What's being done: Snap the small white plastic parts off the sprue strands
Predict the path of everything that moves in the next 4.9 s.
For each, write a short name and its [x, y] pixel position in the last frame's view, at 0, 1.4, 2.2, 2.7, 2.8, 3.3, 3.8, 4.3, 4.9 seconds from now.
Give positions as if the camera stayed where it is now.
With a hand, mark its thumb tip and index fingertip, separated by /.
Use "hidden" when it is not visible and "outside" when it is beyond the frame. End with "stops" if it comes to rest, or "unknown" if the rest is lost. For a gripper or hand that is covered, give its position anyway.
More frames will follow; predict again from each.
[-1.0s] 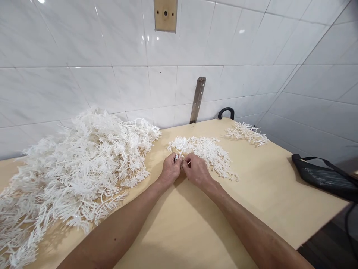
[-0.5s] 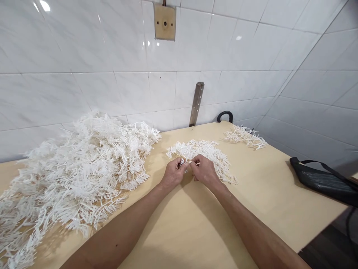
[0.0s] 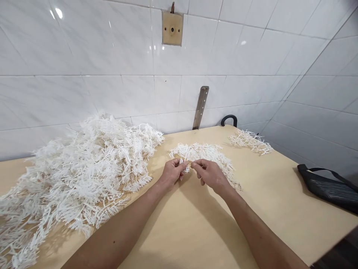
right hand: [194, 164]/[193, 167] [189, 169]/[186, 166] [185, 168]/[185, 172] [186, 169]/[187, 174] [186, 170]/[186, 175] [186, 171]/[186, 175] [189, 171]/[189, 173] [207, 158]/[207, 159] [185, 169]/[184, 170]

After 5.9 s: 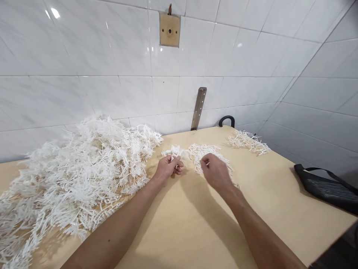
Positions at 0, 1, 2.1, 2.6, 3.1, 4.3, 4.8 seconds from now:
left hand: [180, 156]/[178, 162] [190, 166]/[190, 169] [187, 160]/[185, 165] [190, 165]/[184, 170] [189, 165]/[184, 172] [186, 157]/[184, 168] [189, 163]/[184, 170]
right hand: [203, 162]/[202, 164] [191, 165]/[192, 171] [190, 166]/[189, 170] [189, 168]/[189, 172] [189, 168]/[189, 171] [185, 167]/[185, 168] [190, 163]/[191, 167]

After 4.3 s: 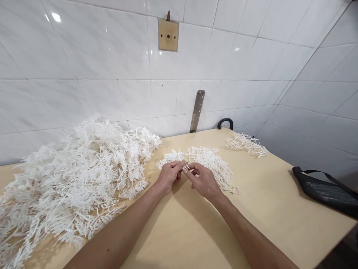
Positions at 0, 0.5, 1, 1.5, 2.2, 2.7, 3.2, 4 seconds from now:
left hand: [186, 160]/[183, 171] [189, 166]/[184, 174] [191, 169]/[185, 176] [188, 168]/[182, 175] [184, 160]/[182, 170] [187, 162]/[182, 172] [187, 166]/[182, 174] [185, 166]/[182, 173]

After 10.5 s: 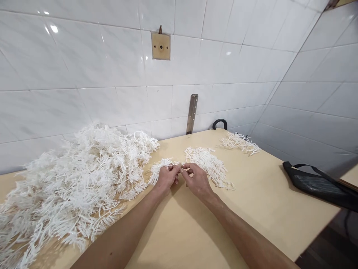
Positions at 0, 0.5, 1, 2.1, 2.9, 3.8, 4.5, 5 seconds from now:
white branched plastic sprue strand: [163, 166] [164, 166] [163, 166] [161, 167] [164, 166] [178, 175] [179, 168] [178, 166]
right hand: [182, 169]/[182, 168] [183, 172]/[182, 173] [183, 172]/[184, 177] [189, 168]/[187, 168] [184, 175]/[187, 178] [187, 169]/[189, 174] [188, 173]/[188, 168] [189, 172]/[187, 170]

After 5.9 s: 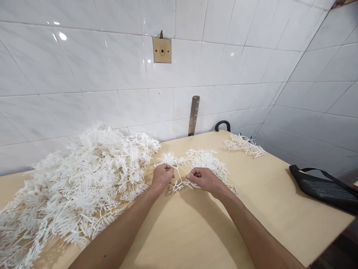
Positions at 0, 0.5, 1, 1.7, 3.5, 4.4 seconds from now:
left hand: [173, 172]/[174, 172] [189, 180]/[188, 184] [187, 171]/[188, 177] [188, 172]/[181, 181] unknown
right hand: [187, 177]/[191, 181] [188, 169]/[192, 174] [191, 169]/[195, 174] [192, 171]/[193, 175] [197, 170]/[194, 172] [191, 176]/[188, 180]

